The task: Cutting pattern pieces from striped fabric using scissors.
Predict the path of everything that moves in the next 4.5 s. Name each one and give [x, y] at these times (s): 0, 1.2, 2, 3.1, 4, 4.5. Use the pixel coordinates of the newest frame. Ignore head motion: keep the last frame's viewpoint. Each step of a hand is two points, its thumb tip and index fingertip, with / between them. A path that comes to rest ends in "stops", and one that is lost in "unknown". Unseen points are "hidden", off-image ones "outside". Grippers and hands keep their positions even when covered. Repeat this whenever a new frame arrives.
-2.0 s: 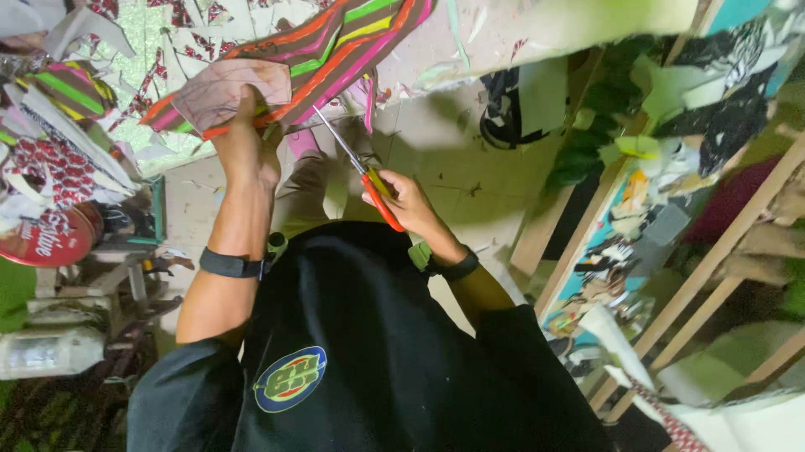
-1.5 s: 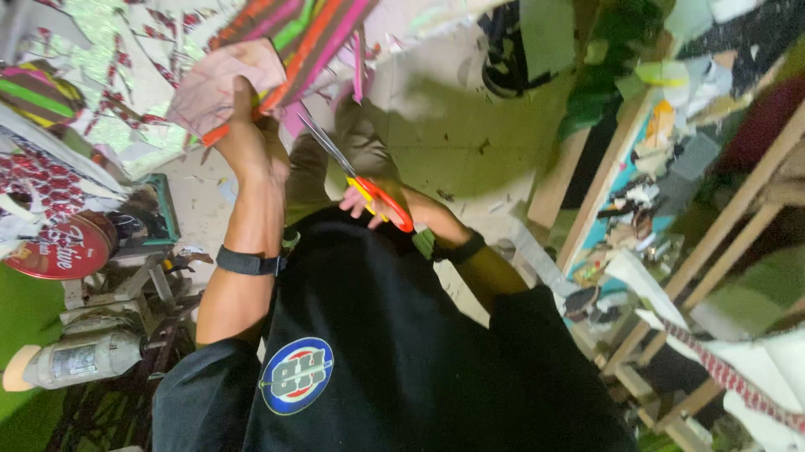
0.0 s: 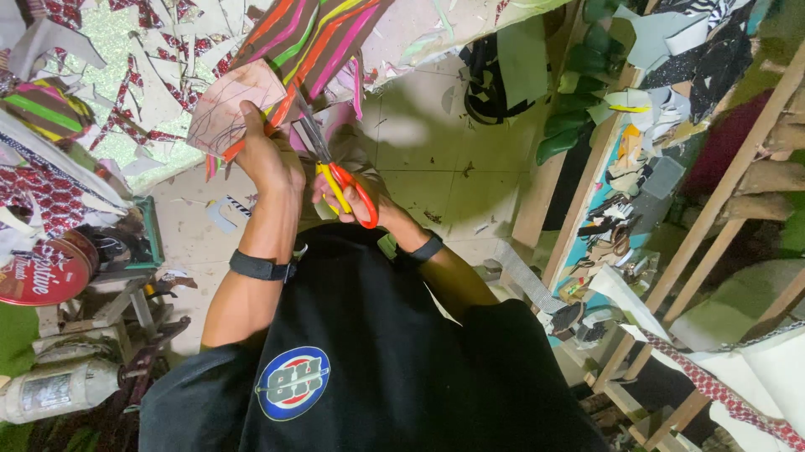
orange and yellow scissors: [326, 161] [324, 158] [329, 151] [331, 149] [331, 146] [332, 137]
long striped fabric strip: [306, 40] [307, 36] [313, 32] [325, 29] [325, 38] [322, 29]
right hand: [353, 190]/[315, 186] [352, 190]/[318, 189] [344, 184]/[329, 181] [346, 178]/[329, 180] [363, 176]/[323, 172] [355, 173]/[330, 168]

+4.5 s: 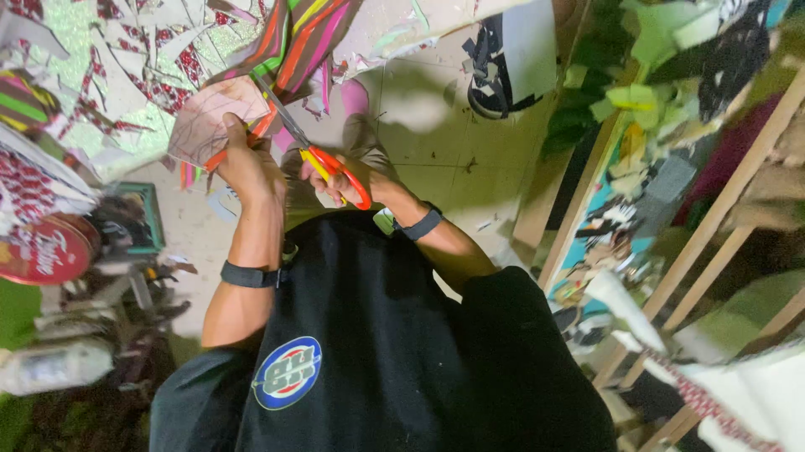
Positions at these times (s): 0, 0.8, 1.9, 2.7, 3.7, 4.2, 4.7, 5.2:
orange and yellow scissors: [306, 147] [307, 140] [292, 141] [281, 149] stops
pink paper pattern template: [216, 118] [206, 134] [197, 141] [182, 146] [184, 148] [186, 148] [179, 153] [174, 150]
long striped fabric strip: [296, 40] [279, 39] [264, 36] [246, 32] stops
left hand: [229, 117]/[216, 106] [219, 133]/[222, 123] [205, 138]/[207, 126] [194, 144]/[204, 138] [194, 143]/[187, 134] [198, 143]/[192, 135] [191, 146]/[175, 137] [186, 144]/[173, 131]
right hand: [327, 183]/[306, 176] [332, 181]/[320, 173] [326, 175]/[310, 172] [325, 170]/[291, 175] [325, 172]/[306, 181] [308, 192]/[301, 181] [325, 172]/[293, 182] [321, 165]/[296, 178]

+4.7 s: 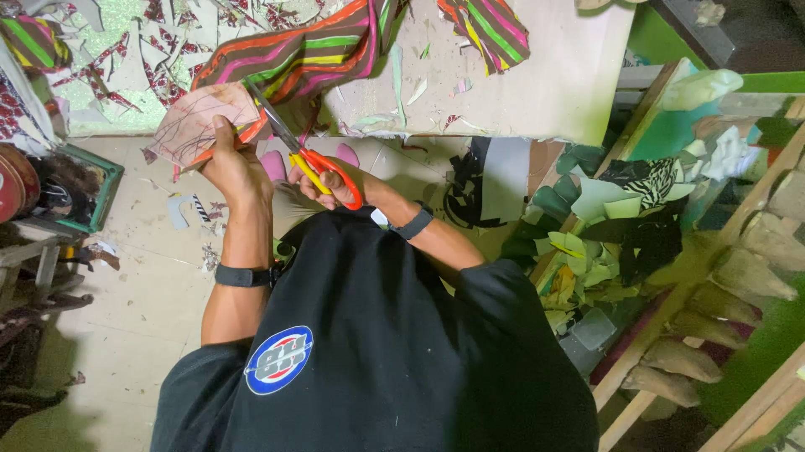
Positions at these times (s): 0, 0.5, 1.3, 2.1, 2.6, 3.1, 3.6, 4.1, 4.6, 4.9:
left hand: [219, 120]/[205, 108] [216, 116]/[207, 103] [219, 117]/[223, 104] [217, 120]/[217, 110] [217, 122]/[219, 112] [211, 121]/[210, 107] [220, 125]/[221, 115] [220, 125]/[221, 115] [219, 129]/[222, 119] [211, 126]/[207, 113]
right hand: [333, 177]/[294, 181] [331, 171]/[297, 179] [339, 168]/[298, 180] [315, 179]/[303, 181] [319, 178]/[307, 181] [327, 175]/[297, 184] [319, 172]/[297, 181] [333, 172]/[296, 182] stops

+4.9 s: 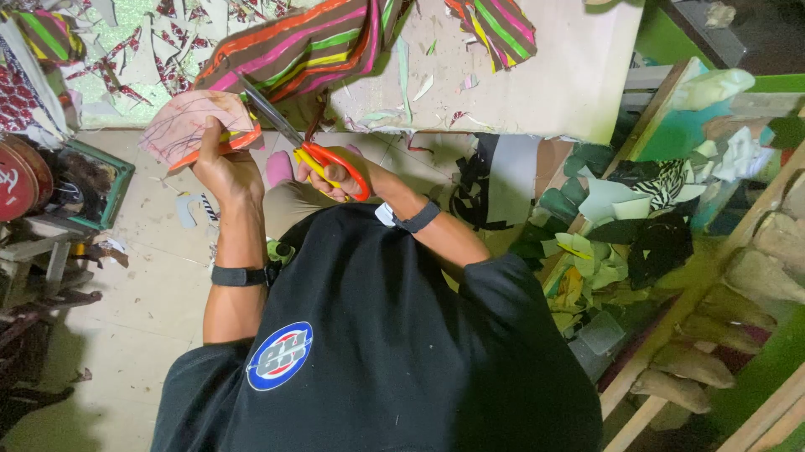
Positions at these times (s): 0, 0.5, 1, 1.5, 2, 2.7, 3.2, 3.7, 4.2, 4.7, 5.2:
orange and yellow scissors: [302, 146] [301, 139] [302, 137] [331, 161] [379, 73] [349, 47] [330, 65] [308, 31] [255, 3] [346, 102] [401, 102]
pink paper pattern template: [195, 123] [204, 125] [202, 125] [186, 120] [192, 105] [250, 61] [265, 64] [210, 39] [134, 21] outside outside
long striped fabric strip: [304, 51] [305, 52] [304, 49] [302, 66] [284, 64] [319, 69] [318, 78] [282, 66] [220, 62] [282, 67] [320, 63]
left hand: [210, 121]/[207, 108] [220, 123]/[216, 110] [218, 122]/[214, 109] [212, 125]/[196, 111] [217, 125]/[210, 102] [257, 90]/[267, 48] [268, 103]/[272, 77] [231, 74]/[234, 49] [155, 51]/[149, 23] [168, 15]/outside [214, 19]/[206, 9]
right hand: [329, 172]/[304, 178] [330, 166]/[300, 173] [325, 163]/[311, 171] [358, 183]/[338, 188] [349, 118]/[350, 105] [311, 102]/[323, 76] [293, 110]/[302, 81] [270, 87]/[283, 75] [223, 58]/[241, 55] [340, 126]/[343, 132] [400, 133]/[418, 121]

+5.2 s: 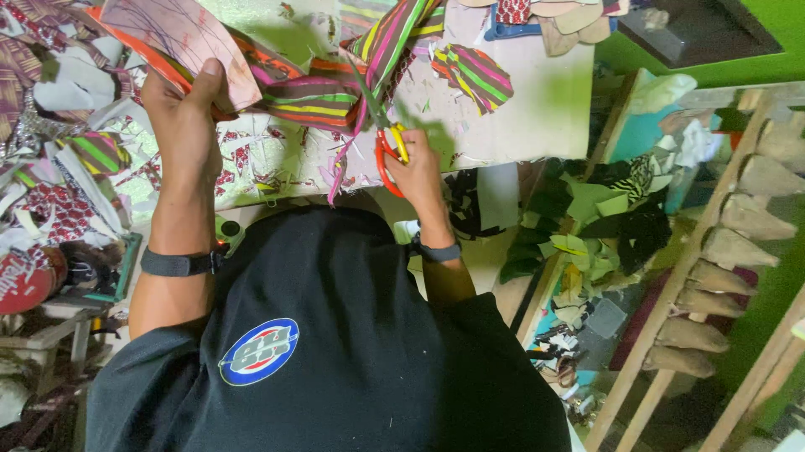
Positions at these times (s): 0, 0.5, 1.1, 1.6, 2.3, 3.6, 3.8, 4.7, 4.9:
orange and yellow scissors: [382, 123] [350, 160] [338, 154] [321, 151] [304, 153] [298, 153] stops
pink paper pattern template: [182, 44] [174, 20] [191, 40] [174, 53] [156, 64] [151, 70] [152, 68] [146, 79] [150, 77]
long striped fabric strip: [309, 93] [320, 73] [324, 89] [310, 85] [300, 86] stops
left hand: [214, 65]/[207, 57] [203, 40]/[195, 25] [224, 61]/[215, 48] [210, 76]/[200, 65] [195, 84]/[180, 67] [191, 87]/[170, 74] [189, 86]/[165, 72] [189, 98]/[155, 79] [189, 97]/[157, 81]
right hand: [385, 151]/[399, 138] [372, 186]/[348, 175] [360, 177]/[336, 176] [344, 173]/[321, 171] [323, 175]/[305, 169] [309, 184]/[305, 173] [322, 179]/[303, 176] [328, 186]/[299, 182] [311, 190]/[299, 179]

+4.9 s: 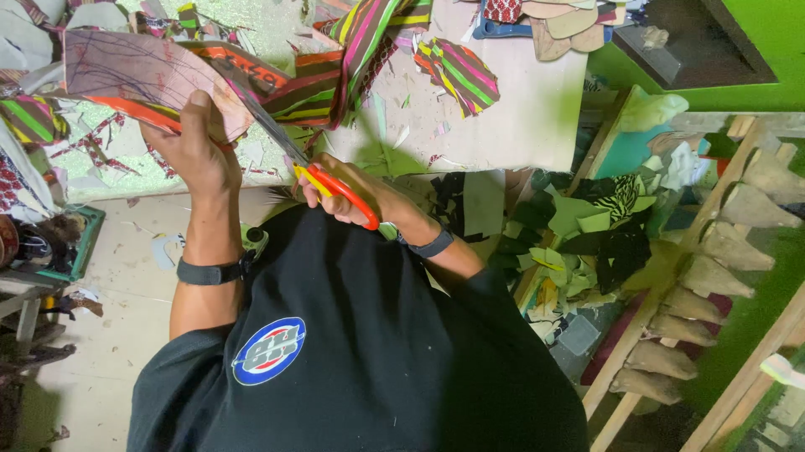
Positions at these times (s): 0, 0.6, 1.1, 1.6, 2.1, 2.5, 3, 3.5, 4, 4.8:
pink paper pattern template: [159, 73] [161, 74] [168, 73] [168, 82] [177, 87] [186, 89] [194, 96] [194, 96] [183, 100] [172, 94]
left hand: [198, 96]/[166, 77] [199, 97]/[167, 79] [205, 98]/[174, 79] [206, 101]/[175, 80] [211, 105]/[178, 86] [222, 109]/[194, 91] [227, 113]/[201, 97] [229, 114]/[207, 102] [219, 121]/[178, 88] [211, 128]/[168, 76]
right hand: [318, 202]/[305, 186] [325, 184]/[306, 183] [322, 179]/[315, 188] [330, 192]/[313, 192] [320, 216]/[307, 192] [324, 176]/[314, 192] [320, 192]/[308, 188] [326, 170]/[310, 190] [323, 190]/[311, 195] [355, 218]/[319, 197]

